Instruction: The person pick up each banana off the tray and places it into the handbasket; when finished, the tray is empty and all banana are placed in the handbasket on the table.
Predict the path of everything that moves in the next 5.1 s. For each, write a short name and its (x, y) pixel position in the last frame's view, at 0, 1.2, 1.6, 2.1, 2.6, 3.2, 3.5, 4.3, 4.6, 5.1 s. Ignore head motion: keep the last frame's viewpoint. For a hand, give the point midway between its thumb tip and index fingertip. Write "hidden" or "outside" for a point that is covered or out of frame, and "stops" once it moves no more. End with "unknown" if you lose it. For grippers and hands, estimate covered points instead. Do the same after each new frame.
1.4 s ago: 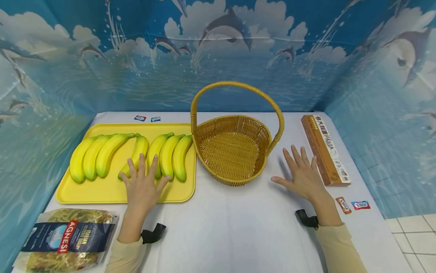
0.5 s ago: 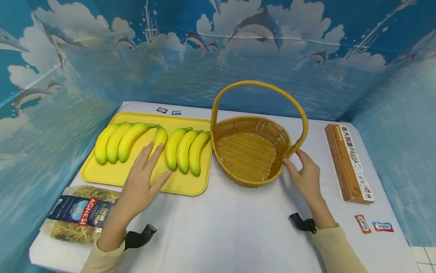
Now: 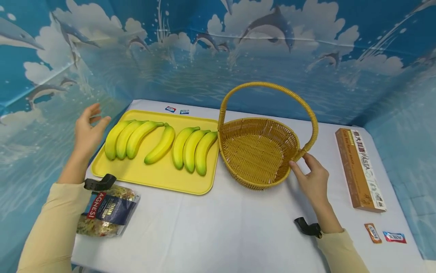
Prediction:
yellow banana: (112, 138) (114, 137) (113, 136) (114, 126) (159, 116) (242, 127) (250, 130) (247, 135) (247, 137) (244, 139)
left hand: (112, 108) (118, 135) (118, 136) (117, 126) (162, 118) (243, 129) (255, 131) (247, 135) (246, 135) (230, 121)

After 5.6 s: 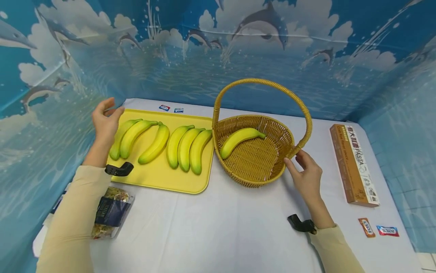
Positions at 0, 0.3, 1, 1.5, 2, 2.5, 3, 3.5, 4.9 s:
yellow banana: (118, 136) (118, 136) (120, 135) (119, 122) (159, 123) (233, 132) (252, 135) (250, 139) (248, 141)
left hand: (127, 101) (116, 112) (125, 131) (123, 118) (165, 119) (237, 128) (256, 135) (256, 138) (200, 115)

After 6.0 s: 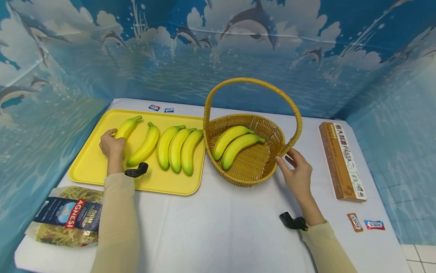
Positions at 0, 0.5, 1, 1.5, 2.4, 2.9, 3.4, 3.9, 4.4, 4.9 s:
yellow banana: (124, 132) (122, 119) (163, 114) (232, 132) (253, 149) (252, 151) (249, 154) stops
left hand: (124, 134) (127, 120) (168, 116) (235, 135) (259, 149) (260, 151) (250, 140) (154, 127) (150, 141) (149, 142)

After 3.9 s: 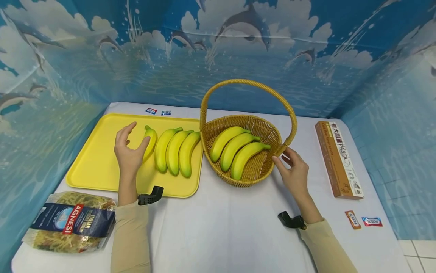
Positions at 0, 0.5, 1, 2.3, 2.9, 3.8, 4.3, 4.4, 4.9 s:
yellow banana: (149, 144) (149, 144) (141, 144) (251, 147) (260, 158) (257, 162) stops
left hand: (151, 130) (147, 144) (147, 145) (254, 152) (264, 162) (209, 136) (160, 130) (160, 131) (168, 139)

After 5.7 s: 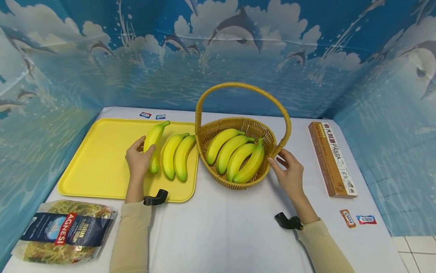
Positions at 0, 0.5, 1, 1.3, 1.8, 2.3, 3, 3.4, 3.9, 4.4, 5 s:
yellow banana: (152, 142) (177, 134) (221, 131) stops
left hand: (156, 140) (183, 134) (227, 132) (228, 130) (227, 131) (226, 130) (228, 130) (184, 127) (166, 134) (174, 144) (172, 145)

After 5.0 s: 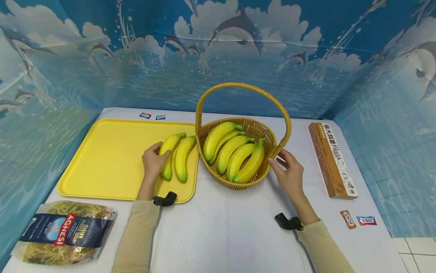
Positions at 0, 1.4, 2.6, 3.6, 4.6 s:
yellow banana: (166, 152) (232, 135) (229, 140) (225, 145) (225, 145)
yellow banana: (181, 158) (181, 158) (181, 158) (181, 158) (171, 144)
left hand: (172, 146) (238, 134) (234, 139) (180, 138) (178, 140)

